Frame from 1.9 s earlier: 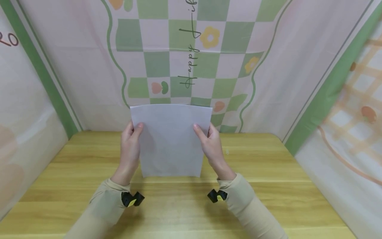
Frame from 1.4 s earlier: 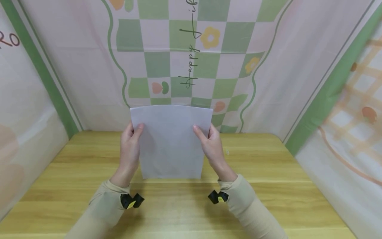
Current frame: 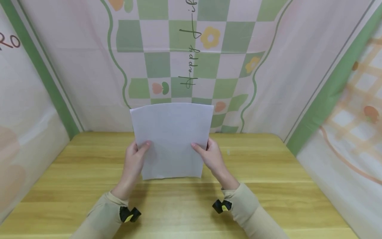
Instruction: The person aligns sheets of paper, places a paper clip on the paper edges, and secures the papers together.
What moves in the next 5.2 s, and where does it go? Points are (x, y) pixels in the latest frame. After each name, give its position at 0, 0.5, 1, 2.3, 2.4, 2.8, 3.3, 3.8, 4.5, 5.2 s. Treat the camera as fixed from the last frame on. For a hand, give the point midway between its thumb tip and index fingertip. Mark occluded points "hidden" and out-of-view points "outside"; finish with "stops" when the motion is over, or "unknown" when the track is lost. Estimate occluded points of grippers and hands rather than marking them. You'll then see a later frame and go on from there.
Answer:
left hand: (157, 139) (159, 143) (160, 151) (157, 154) (156, 155) (155, 159) (156, 163) (155, 161) (154, 153) (154, 150)
right hand: (200, 140) (200, 146) (201, 152) (199, 154) (199, 155) (200, 161) (201, 165) (201, 162) (200, 151) (200, 148)

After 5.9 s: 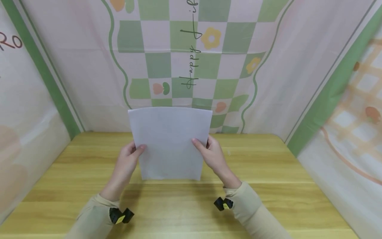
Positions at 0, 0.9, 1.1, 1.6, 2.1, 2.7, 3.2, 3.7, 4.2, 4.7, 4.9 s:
stack of white paper sheets: (171, 143) (170, 145) (170, 145) (170, 144) (170, 146) (171, 148) (171, 149) stops
left hand: (153, 142) (151, 135) (151, 133) (150, 132) (148, 127) (148, 122) (147, 121) (149, 118) stops
right hand: (201, 136) (201, 131) (202, 130) (202, 128) (204, 125) (205, 122) (206, 122) (207, 117) stops

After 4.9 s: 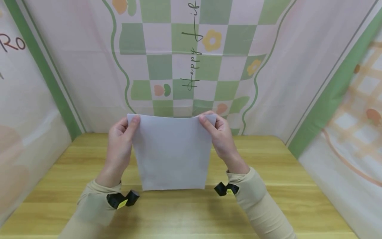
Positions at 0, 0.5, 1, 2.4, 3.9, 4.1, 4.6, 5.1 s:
left hand: (149, 119) (147, 119) (147, 119) (157, 130) (158, 144) (160, 147) (160, 146) (162, 152)
right hand: (207, 119) (209, 117) (208, 115) (206, 130) (202, 143) (202, 144) (202, 143) (203, 146)

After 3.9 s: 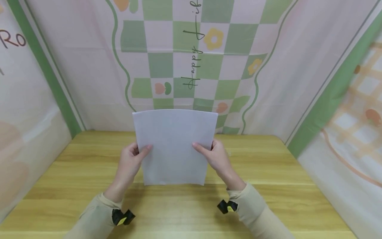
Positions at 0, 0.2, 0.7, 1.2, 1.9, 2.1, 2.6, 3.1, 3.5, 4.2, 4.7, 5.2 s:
left hand: (159, 142) (160, 145) (161, 144) (162, 150) (163, 152) (162, 151) (162, 153) (162, 158) (162, 159) (161, 153) (160, 147) (159, 143)
right hand: (202, 141) (202, 143) (202, 142) (203, 145) (203, 151) (202, 151) (203, 155) (205, 166) (204, 164) (204, 155) (204, 148) (204, 144)

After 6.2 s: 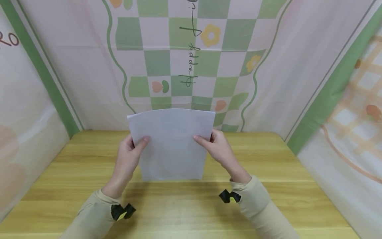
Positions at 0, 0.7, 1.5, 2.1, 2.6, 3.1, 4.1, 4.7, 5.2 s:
left hand: (156, 134) (152, 127) (146, 120) (143, 120) (140, 118) (138, 118) stops
right hand: (202, 135) (203, 129) (203, 124) (203, 125) (206, 125) (211, 128) (223, 139) (228, 144) (233, 145)

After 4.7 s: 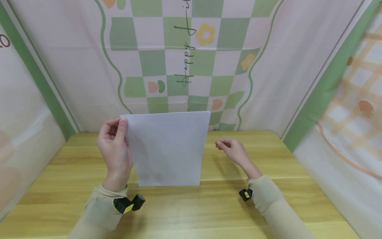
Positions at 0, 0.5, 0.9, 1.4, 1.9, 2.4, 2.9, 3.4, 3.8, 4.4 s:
right hand: (225, 143) (230, 144) (233, 147) (233, 150) (234, 153) (234, 150) stops

